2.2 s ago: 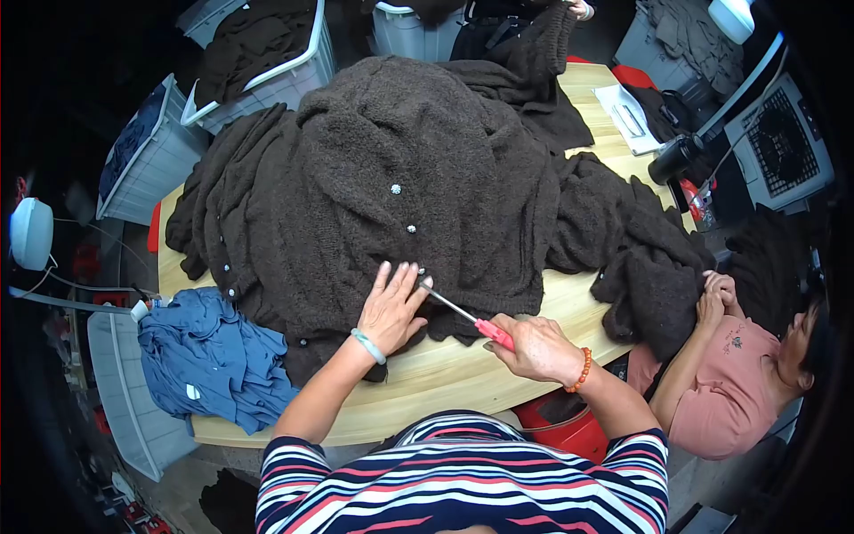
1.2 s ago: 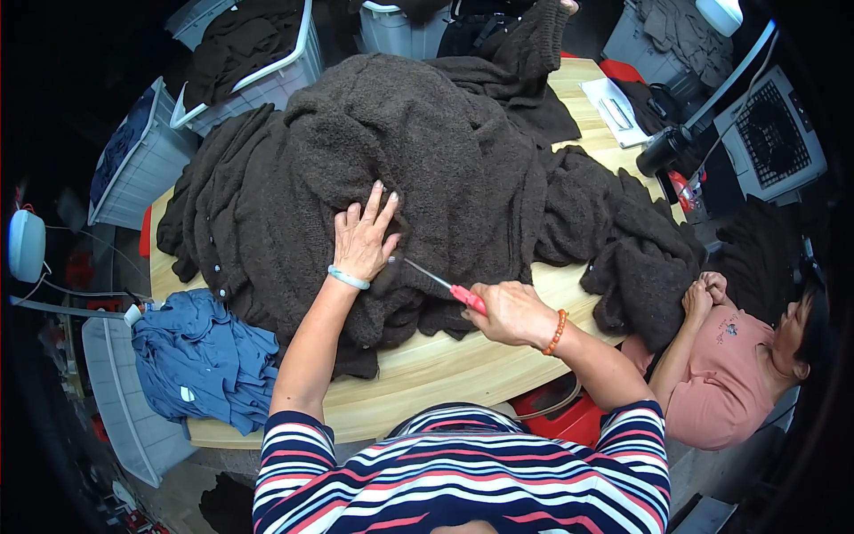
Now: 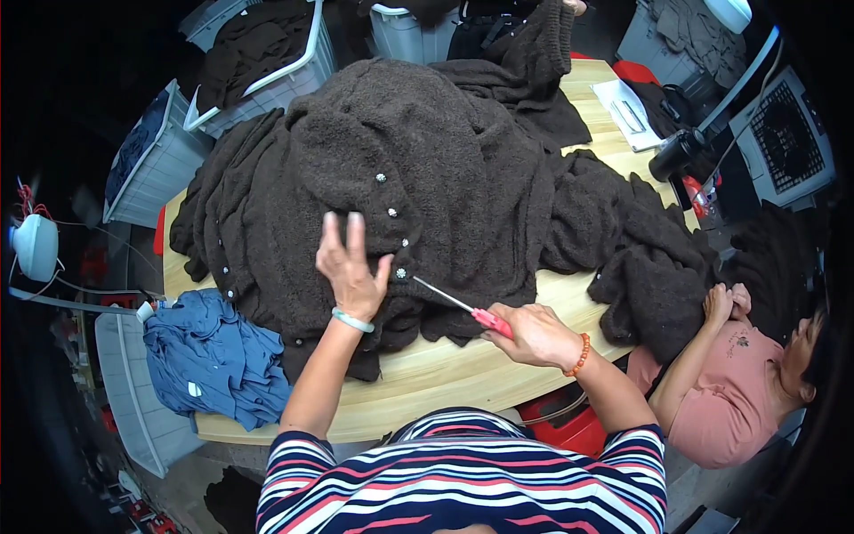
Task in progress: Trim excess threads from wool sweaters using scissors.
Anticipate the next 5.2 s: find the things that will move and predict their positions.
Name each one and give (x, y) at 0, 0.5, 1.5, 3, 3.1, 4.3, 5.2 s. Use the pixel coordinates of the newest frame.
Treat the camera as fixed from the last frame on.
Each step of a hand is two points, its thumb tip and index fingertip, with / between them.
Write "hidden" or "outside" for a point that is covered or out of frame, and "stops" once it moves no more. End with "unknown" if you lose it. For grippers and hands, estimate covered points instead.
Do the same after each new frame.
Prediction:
red-handled air blow gun: (488, 319) (450, 215) (576, 271) (418, 284) (420, 277) (400, 220) (423, 327)
dark brown buttoned wool sweater: (400, 187) (488, 135) (597, 221) stops
dark brown buttoned wool sweater: hidden (353, 232) (353, 232) (353, 232) (353, 232) (369, 174) (360, 199)
left hand: (384, 257)/(354, 215) (615, 257)/(634, 248) (424, 432)/(733, 460) (372, 243)/(361, 205) (372, 251)/(361, 213) (353, 173)/(354, 172) (336, 257)/(340, 247)
right hand: (487, 338)/(494, 324) (447, 233)/(452, 200) (561, 285)/(564, 257) (418, 295)/(430, 278) (419, 291)/(431, 274) (399, 238)/(413, 223) (424, 341)/(433, 320)

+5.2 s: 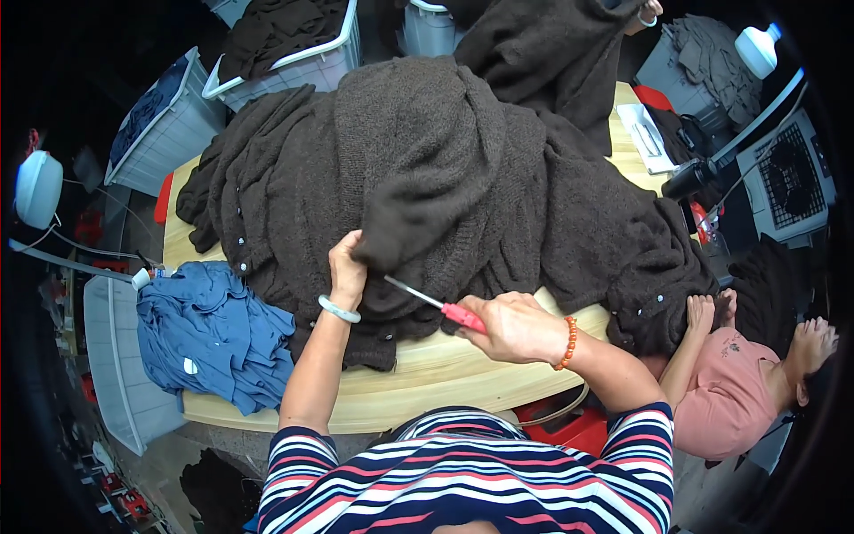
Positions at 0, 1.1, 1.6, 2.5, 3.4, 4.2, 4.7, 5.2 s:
red-handled air blow gun: (460, 315) (592, 258) (554, 272) (564, 279) (458, 276) (433, 317) (430, 325) (411, 302)
dark brown buttoned wool sweater: (420, 180) (429, 180) (348, 191) (347, 178) (353, 192) (357, 193) stops
left hand: (364, 240)/(369, 231) (399, 193)/(397, 194) (221, 281)/(214, 278) (248, 200)/(269, 182) (326, 205)/(313, 186) (385, 269)/(358, 222) (336, 240)/(322, 217) (329, 217)/(317, 208)
right hand: (462, 329)/(469, 310) (578, 264)/(575, 248) (551, 282)/(553, 268) (555, 286)/(555, 273) (455, 291)/(453, 268) (427, 337)/(440, 317) (424, 338)/(428, 317) (406, 317)/(414, 299)

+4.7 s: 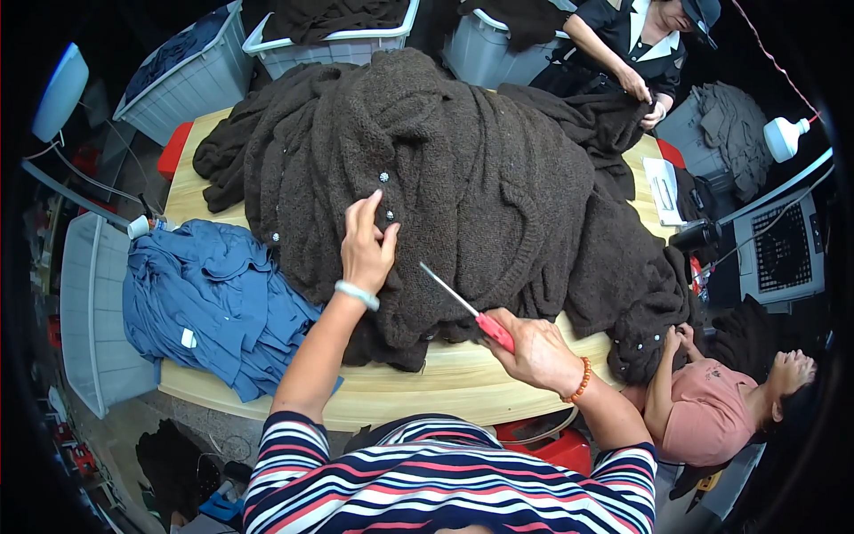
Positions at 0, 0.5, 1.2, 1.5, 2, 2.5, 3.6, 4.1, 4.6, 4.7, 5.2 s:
red-handled air blow gun: (492, 330) (474, 305) (465, 328) (475, 370) (477, 306) (470, 342) (489, 358) (578, 325) (638, 295) (607, 316) (552, 277)
dark brown buttoned wool sweater: (420, 194) (423, 194) (425, 200) (423, 201) (428, 201) (421, 202) (397, 202) (495, 252) (659, 293) (637, 274) (637, 274)
dark brown buttoned wool sweater: hidden hidden hidden hidden hidden hidden hidden hidden (548, 190) (548, 190) (518, 189)
left hand: (393, 229)/(386, 202) (391, 204)/(381, 192) (396, 279)/(392, 251) (400, 331)/(402, 310) (391, 213)/(388, 207) (400, 308)/(390, 280) (326, 241)/(316, 229) (583, 441)/(599, 424) (602, 280)/(617, 252) (538, 232)/(549, 193) (480, 216)/(496, 205)
right hand: (486, 342)/(489, 322) (469, 320)/(475, 303) (468, 343)/(477, 329) (477, 383)/(484, 367) (474, 324)/(479, 306) (467, 360)/(473, 342) (487, 369)/(494, 355) (513, 316)/(514, 302) (637, 311)/(633, 303) (599, 321)/(601, 302) (554, 289)/(552, 265)

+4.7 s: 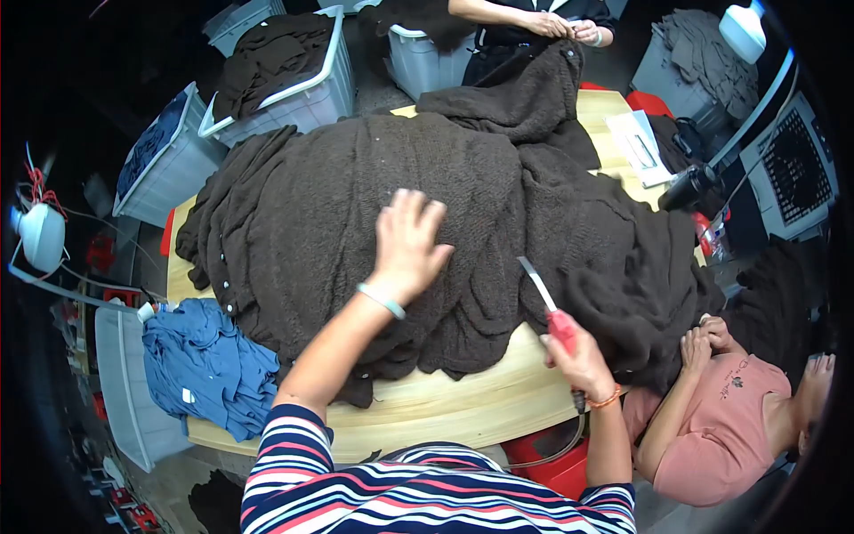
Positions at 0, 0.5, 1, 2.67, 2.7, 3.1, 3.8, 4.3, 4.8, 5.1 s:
red-handled air blow gun: (560, 327) (465, 301) (418, 210) (445, 208) (440, 206) (478, 240) (463, 310) (512, 301) (508, 312) (480, 287)
dark brown buttoned wool sweater: (400, 220) (403, 218) (393, 217) (392, 223) (389, 224) (381, 235) (370, 246) (367, 238) (407, 225) (410, 226)
left hand: (445, 254)/(440, 211) (394, 250)/(404, 235) (409, 270)/(414, 260) (387, 159)/(375, 155) (386, 162)/(376, 158) (407, 191)/(399, 172) (320, 336)/(320, 340) (350, 286)/(340, 285) (433, 248)/(421, 208) (426, 261)/(416, 224)
right hand: (548, 335)/(551, 311) (466, 315)/(466, 287) (417, 228)/(428, 217) (444, 224)/(453, 215) (440, 220)/(449, 211) (468, 252)/(464, 238) (458, 322)/(456, 305) (505, 312)/(504, 295) (504, 324)/(506, 305) (476, 295)/(486, 284)

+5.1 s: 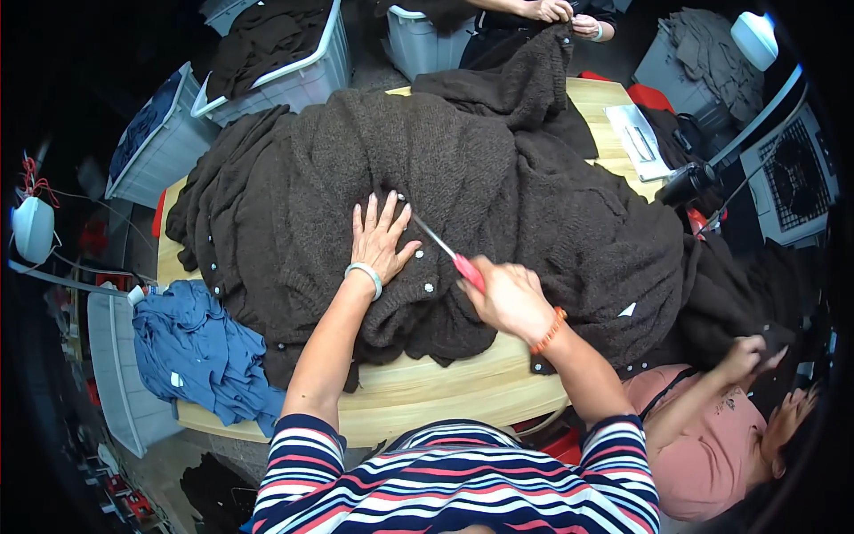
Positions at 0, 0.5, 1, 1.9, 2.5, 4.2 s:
red-handled air blow gun: (468, 272) (483, 321) (496, 340) (482, 290) (474, 336) (640, 195)
dark brown buttoned wool sweater: (400, 207) (399, 215) (400, 219) (403, 211) (404, 219) (534, 172)
left hand: (415, 244)/(406, 205) (421, 255)/(415, 216) (429, 284)/(432, 264) (411, 219)/(409, 199) (410, 300)/(413, 284) (627, 363)/(649, 340)
right hand: (464, 281)/(475, 270) (480, 336)/(492, 324) (496, 354)/(504, 341) (480, 302)/(494, 296) (477, 349)/(490, 340) (610, 224)/(627, 203)

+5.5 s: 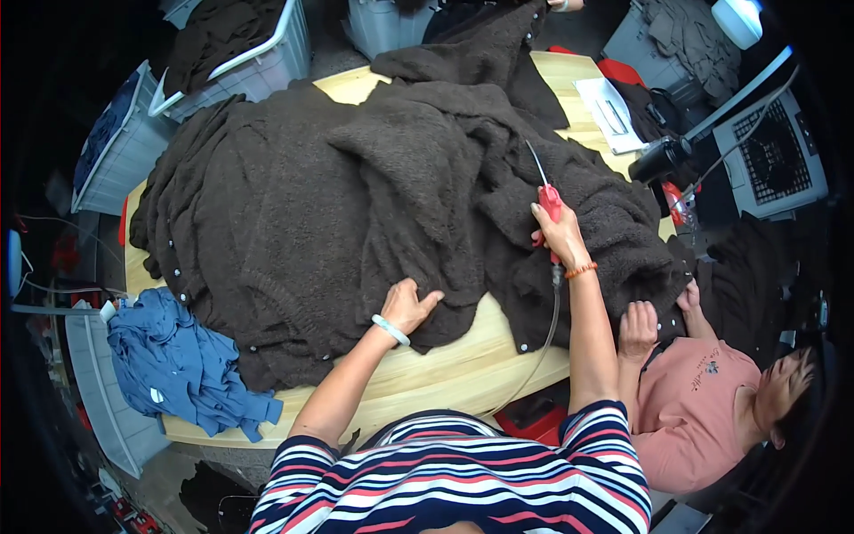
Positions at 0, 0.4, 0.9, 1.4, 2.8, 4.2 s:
red-handled air blow gun: (550, 204) (494, 294) (478, 344) (487, 319) (477, 345) (568, 249)
dark brown buttoned wool sweater: (416, 187) (424, 187) (426, 189) (425, 188) (424, 196) (539, 252)
left hand: (440, 290)/(418, 295) (408, 243)/(412, 237) (404, 253)/(408, 243) (381, 206)/(386, 198) (385, 257)/(388, 250) (428, 327)/(412, 308)
right hand: (533, 204)/(537, 193) (488, 306)/(489, 279) (479, 352)/(483, 336) (482, 330)/(484, 307) (477, 358)/(483, 343) (553, 256)/(562, 234)

